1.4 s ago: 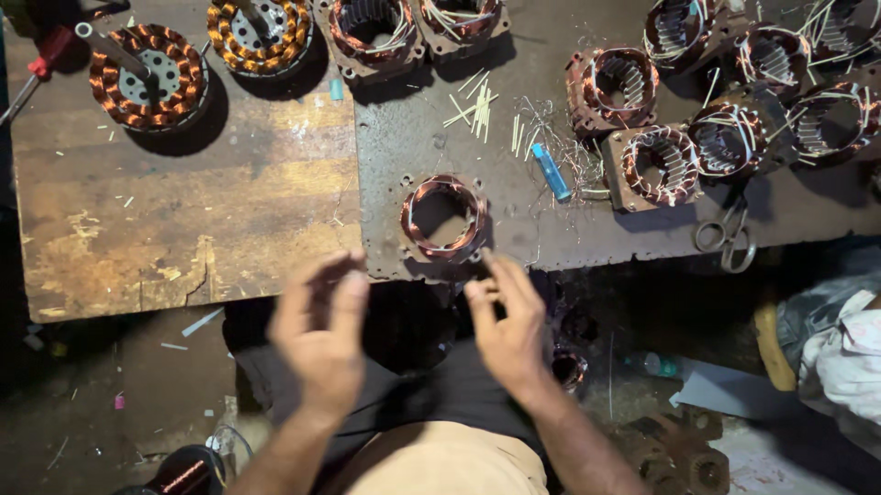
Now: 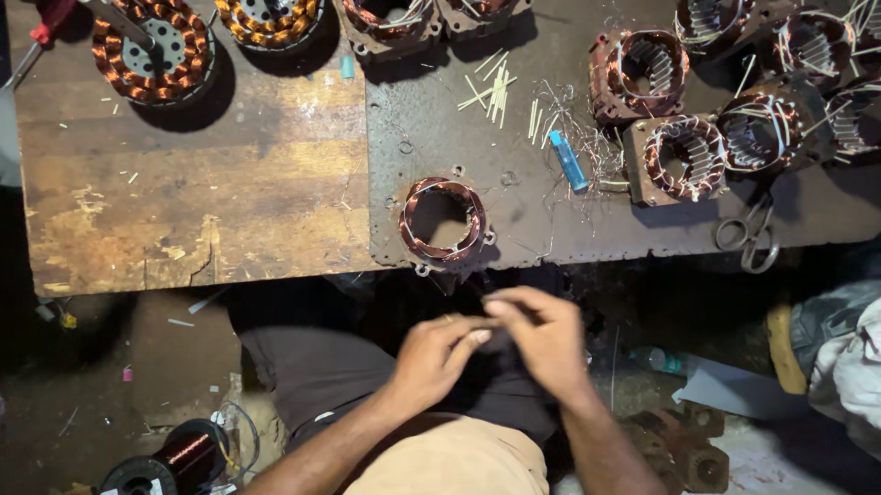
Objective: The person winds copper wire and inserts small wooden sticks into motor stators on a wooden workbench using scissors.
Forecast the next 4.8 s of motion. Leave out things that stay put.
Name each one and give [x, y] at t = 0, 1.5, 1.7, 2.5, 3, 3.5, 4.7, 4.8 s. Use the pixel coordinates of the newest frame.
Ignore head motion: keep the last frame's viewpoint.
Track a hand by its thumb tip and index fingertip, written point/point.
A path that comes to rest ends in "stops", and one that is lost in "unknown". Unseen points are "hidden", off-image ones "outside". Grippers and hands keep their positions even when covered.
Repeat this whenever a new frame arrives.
left hand: [480, 333]/[480, 328] [392, 257]/[351, 200] [412, 295]/[403, 275] [490, 348]/[491, 363] [468, 302]/[489, 275] [448, 239]/[455, 219] [457, 315]/[464, 310] [448, 296]/[474, 289]
right hand: [492, 310]/[486, 301] [489, 327]/[485, 311] [496, 304]/[492, 289] [490, 316]/[479, 303] [534, 360]/[526, 354] [532, 329]/[534, 318] [540, 311]/[544, 310] [507, 371]/[510, 365]

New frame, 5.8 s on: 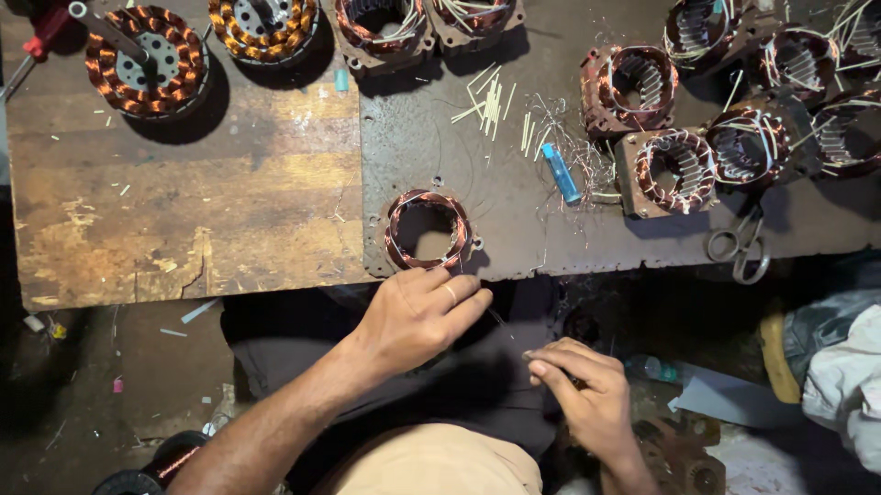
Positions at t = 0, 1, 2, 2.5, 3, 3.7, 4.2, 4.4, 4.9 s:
small pale stick: hidden hidden hidden hidden hidden [592, 278] [600, 359] [599, 360] [595, 354]
left hand: [465, 315]/[483, 293] [446, 305]/[462, 284] [471, 321]/[491, 286] [495, 331]/[519, 308] [498, 488]/[546, 482] [502, 322]/[521, 299] [508, 331]/[530, 308] stops
right hand: [537, 364]/[532, 355] [569, 298]/[569, 288] [508, 325]/[514, 316] [568, 189]/[570, 185] [510, 98]/[517, 96] [591, 279]/[597, 267] [586, 352]/[611, 345] stops

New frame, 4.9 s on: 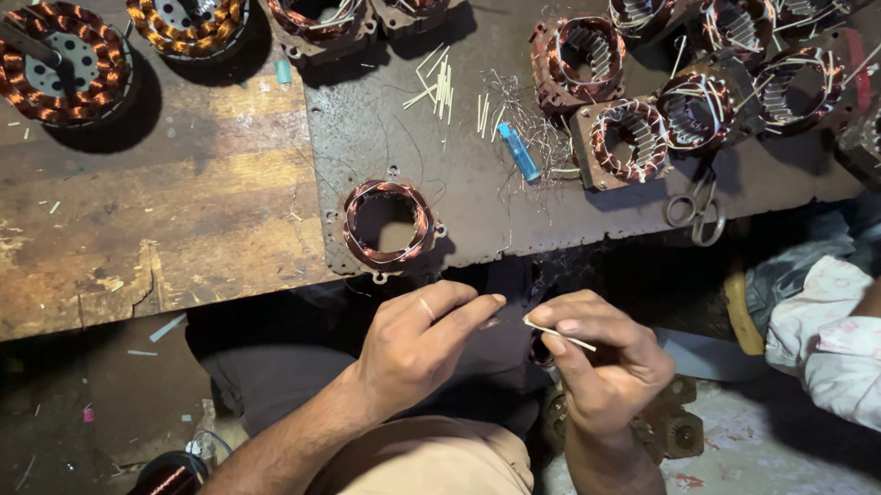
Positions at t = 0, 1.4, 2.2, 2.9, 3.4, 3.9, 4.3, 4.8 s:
small pale stick: [560, 336] [538, 324] [489, 292] [426, 276] [410, 272] [411, 273] [410, 268] [410, 266]
left hand: [474, 321]/[493, 298] [480, 314]/[479, 289] [470, 298]/[468, 250] [467, 358]/[475, 341] [434, 304]/[444, 288] [436, 315]/[448, 301] [437, 301]/[443, 290] [429, 310]/[435, 292]
right hand: [548, 332]/[569, 323] [529, 323]/[544, 314] [487, 297]/[496, 287] [459, 293]/[453, 291] [470, 343]/[469, 336] [479, 361]/[479, 349] [494, 339]/[498, 329] [473, 292]/[473, 288]

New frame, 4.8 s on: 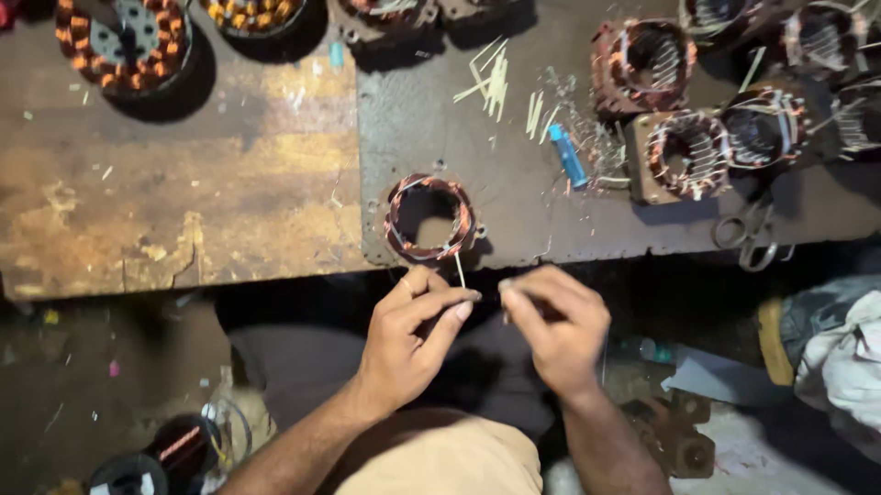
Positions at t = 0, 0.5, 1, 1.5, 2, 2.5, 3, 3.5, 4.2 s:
small pale stick: [460, 271] [459, 277] [394, 262] [405, 277] stops
small pale stick: hidden hidden hidden hidden hidden hidden [594, 303] [599, 341] [502, 297]
left hand: [461, 313]/[469, 296] [448, 307]/[452, 298] [398, 265]/[334, 214] [456, 291]/[455, 278] [466, 449]/[482, 436] [467, 300]/[469, 289] [511, 311]/[514, 293] [502, 313]/[508, 296] [487, 321]/[483, 278]
right hand: [505, 299]/[505, 295] [510, 253]/[508, 239] [448, 300]/[436, 276] [540, 334]/[540, 333] [474, 81]/[480, 74] [554, 155]/[565, 118] [587, 314]/[616, 283] [591, 339]/[650, 338] [501, 304]/[551, 259]

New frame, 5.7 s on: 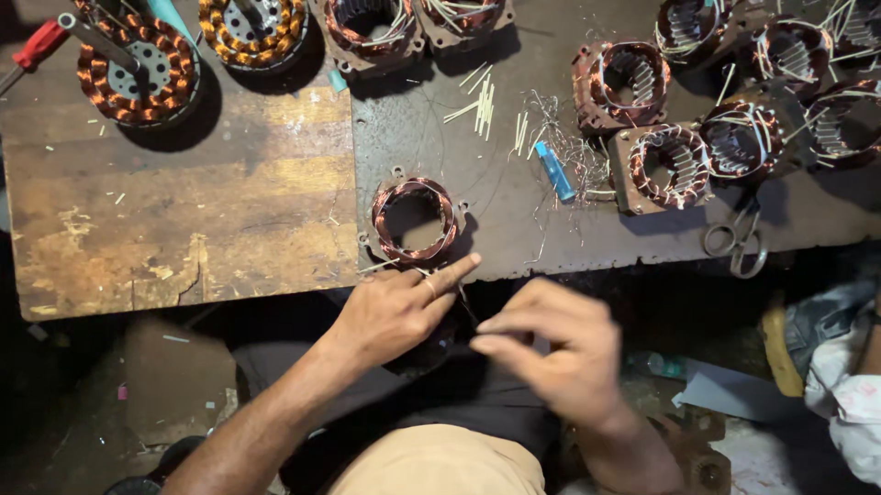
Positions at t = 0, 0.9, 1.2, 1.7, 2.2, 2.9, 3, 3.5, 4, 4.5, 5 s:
left hand: [445, 303]/[446, 288] [449, 276]/[458, 261] [449, 281]/[464, 260] [438, 279]/[455, 257] [442, 280]/[461, 256] [448, 280]/[465, 253] [446, 278]/[459, 253] [447, 279]/[463, 255] [444, 277]/[464, 252] [447, 279]/[465, 255] [444, 280]/[460, 260]
right hand: [490, 337]/[500, 318] [605, 281]/[615, 279] [481, 290]/[487, 275] [527, 286]/[533, 279] [491, 274]/[494, 264] [482, 271]/[492, 270] [483, 279]/[490, 279] [474, 287]/[480, 276] [478, 277]/[485, 275] [481, 273]/[495, 275] [485, 276]/[491, 267]

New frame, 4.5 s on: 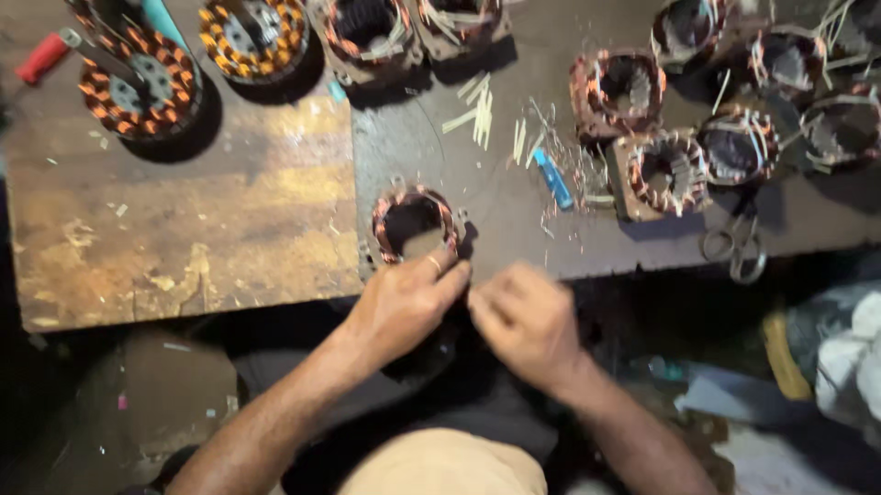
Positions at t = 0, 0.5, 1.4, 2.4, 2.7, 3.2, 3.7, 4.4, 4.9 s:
left hand: [447, 288]/[464, 264] [444, 288]/[460, 269] [447, 294]/[463, 275] [454, 287]/[469, 262] [453, 293]/[469, 273] [454, 297]/[468, 276] [451, 294]/[462, 276] [471, 376]/[471, 351] [402, 318]/[394, 294]
right hand: [480, 281]/[494, 283] [483, 284]/[489, 275] [484, 286]/[491, 279] [523, 303]/[526, 289] [489, 293]/[494, 283] [481, 297]/[489, 291] [488, 297]/[502, 300] [476, 243]/[473, 209] [441, 274]/[449, 258]

